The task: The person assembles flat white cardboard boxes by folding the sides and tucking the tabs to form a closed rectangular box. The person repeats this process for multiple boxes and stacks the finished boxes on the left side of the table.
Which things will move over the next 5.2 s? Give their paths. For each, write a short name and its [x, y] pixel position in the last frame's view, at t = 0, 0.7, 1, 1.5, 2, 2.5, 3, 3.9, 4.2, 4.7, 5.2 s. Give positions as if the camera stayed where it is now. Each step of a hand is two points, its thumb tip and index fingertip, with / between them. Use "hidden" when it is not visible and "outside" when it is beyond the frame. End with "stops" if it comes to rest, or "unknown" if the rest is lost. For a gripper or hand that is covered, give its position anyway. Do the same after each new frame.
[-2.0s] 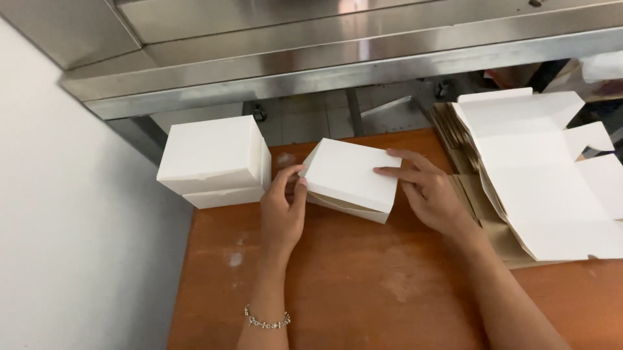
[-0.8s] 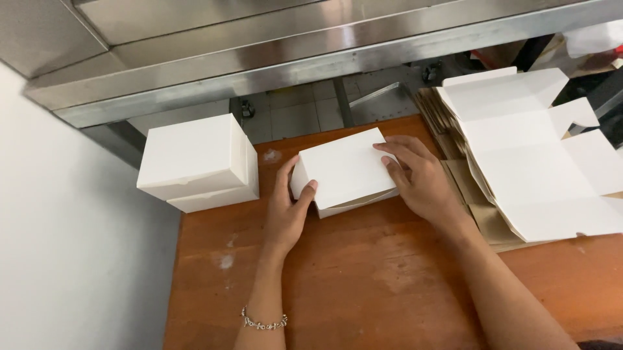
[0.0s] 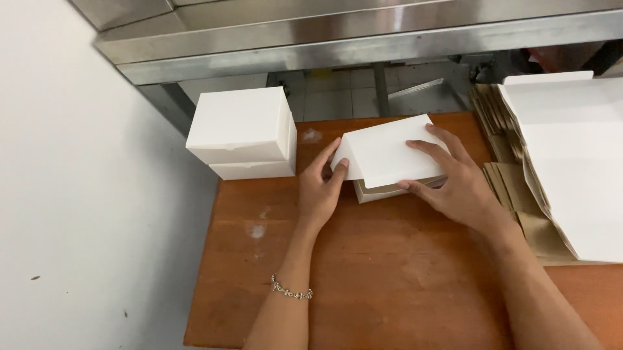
left hand: [345, 161]/[339, 138] [365, 168]/[347, 133] [366, 170]/[355, 136] [362, 160]/[355, 135] [343, 157]/[347, 133] [352, 161]/[349, 130] [378, 185]/[376, 144] [390, 195]/[394, 159] [387, 191]/[392, 160] [388, 192]/[391, 161] [367, 179]/[385, 160]
right hand: [402, 183]/[407, 144] [398, 183]/[412, 145] [397, 181]/[411, 145] [399, 176]/[412, 145] [410, 170]/[420, 139] [422, 164]/[421, 138] [444, 149]/[440, 125] [437, 148]/[429, 126] [441, 148]/[432, 122] [440, 152]/[432, 121] [444, 149]/[432, 139]

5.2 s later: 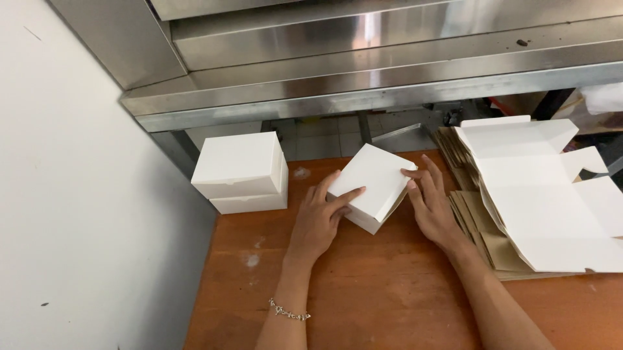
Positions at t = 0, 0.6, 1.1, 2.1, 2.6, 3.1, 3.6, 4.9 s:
white cardboard box: [374, 186] [373, 183] [368, 179] [369, 181] [369, 181] [371, 182] [370, 195] [234, 142]
left hand: [349, 206]/[363, 189] [362, 212]/[368, 194] [351, 205]/[359, 186] [341, 201]/[352, 184] [347, 200]/[355, 183] [341, 194]/[328, 172] [338, 203]/[320, 166] [184, 151]/[184, 125]
right hand: [410, 179]/[402, 172] [405, 186]/[404, 179] [403, 196]/[394, 178] [395, 199]/[393, 181] [395, 199]/[391, 183] [402, 181]/[404, 165] [405, 190]/[413, 152] [413, 179]/[407, 164]

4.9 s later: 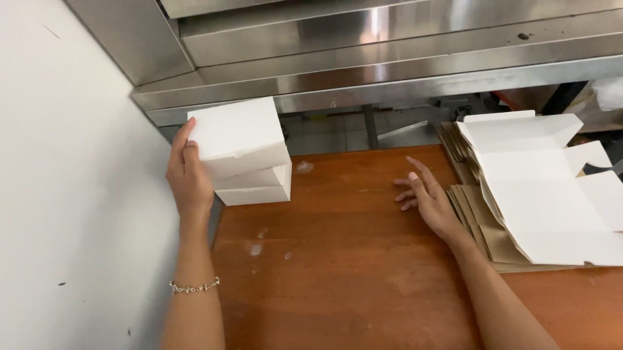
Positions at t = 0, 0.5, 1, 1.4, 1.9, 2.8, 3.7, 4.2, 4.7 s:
white die-cut cardboard box blank: [532, 188] [532, 188] [532, 188] [532, 188] [532, 188] [541, 203] [536, 192] [399, 224] [380, 225]
left hand: [191, 143]/[192, 118] [186, 141]/[192, 123] [183, 132]/[185, 128] [302, 171]/[318, 160] [400, 210]/[407, 210] [385, 202]/[397, 202] [386, 199]/[395, 192] [352, 180]/[346, 175] [338, 184]/[337, 188]
right hand: [413, 173]/[408, 158] [411, 176]/[403, 163] [410, 178]/[405, 164] [404, 183]/[400, 170] [481, 184]/[489, 171] [499, 179]/[519, 193] [517, 162]/[536, 171] [334, 236]/[349, 238] [419, 162]/[431, 144]

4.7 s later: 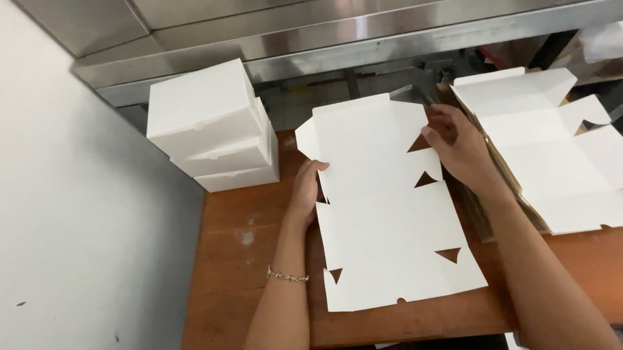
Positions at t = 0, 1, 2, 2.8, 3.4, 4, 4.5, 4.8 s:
white die-cut cardboard box blank: [382, 202] [383, 182] [374, 193] [373, 191] [368, 191] [365, 188] stops
left hand: [332, 160]/[330, 164] [347, 151]/[322, 130] [393, 198]/[405, 184] [428, 223]/[427, 212] [411, 202]/[407, 195] [405, 207]/[398, 181] [401, 205]/[394, 178] [402, 202]/[394, 177]
right hand: [421, 129]/[432, 108] [419, 154]/[415, 147] [418, 155]/[417, 149] [421, 161]/[421, 150] [419, 155]/[411, 145] [408, 165]/[408, 157] [408, 165]/[408, 164] [406, 166]/[406, 166]

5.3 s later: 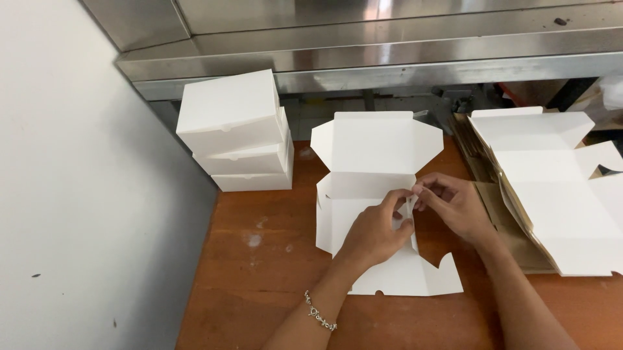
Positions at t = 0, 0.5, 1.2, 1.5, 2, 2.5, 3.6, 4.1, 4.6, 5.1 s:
left hand: [411, 225]/[406, 196] [409, 224]/[407, 193] [414, 223]/[407, 187] [416, 223]/[409, 188] [410, 222]/[407, 189] [407, 221]/[410, 188] [412, 218]/[412, 192] [413, 214]/[422, 191] [402, 219]/[416, 214] [390, 212]/[409, 199]
right hand: [417, 189]/[412, 194] [415, 195]/[409, 193] [416, 195]/[415, 196] [417, 193]/[412, 197] [426, 193]/[423, 188] [429, 188]/[423, 185] [421, 192]/[422, 190] [421, 189]/[419, 192] [423, 202]/[419, 210] [425, 203]/[405, 203]

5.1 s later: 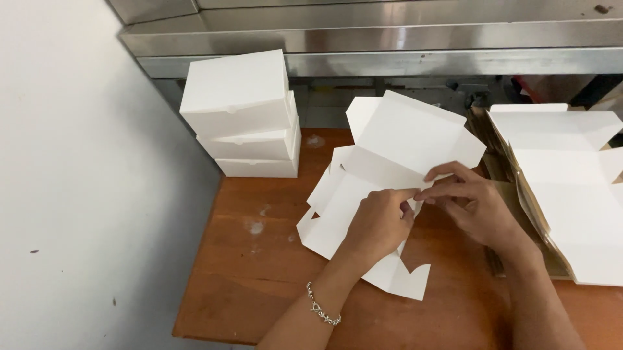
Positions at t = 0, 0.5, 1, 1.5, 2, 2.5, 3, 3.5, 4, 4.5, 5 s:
white die-cut cardboard box blank: [382, 190] [380, 187] [383, 186] [384, 187] [380, 183] [375, 181] [371, 172] [375, 178] [377, 180] [380, 177] [375, 176]
left hand: [401, 208]/[423, 195] [394, 206]/[402, 194] [402, 221]/[410, 198] [398, 217]/[408, 195] [405, 216]/[407, 193] [408, 204]/[410, 187] [407, 189]/[407, 177] [411, 207]/[410, 215] [413, 212]/[410, 218] [413, 216]/[413, 220] [410, 216]/[409, 213]
right hand: [439, 201]/[418, 200] [428, 195]/[415, 196] [431, 191]/[414, 195] [427, 192]/[415, 193] [437, 200]/[413, 202] [425, 191]/[415, 183] [435, 243]/[455, 261] [425, 215]/[451, 227] [428, 219]/[452, 229] [427, 212]/[446, 232] [425, 197]/[449, 215]

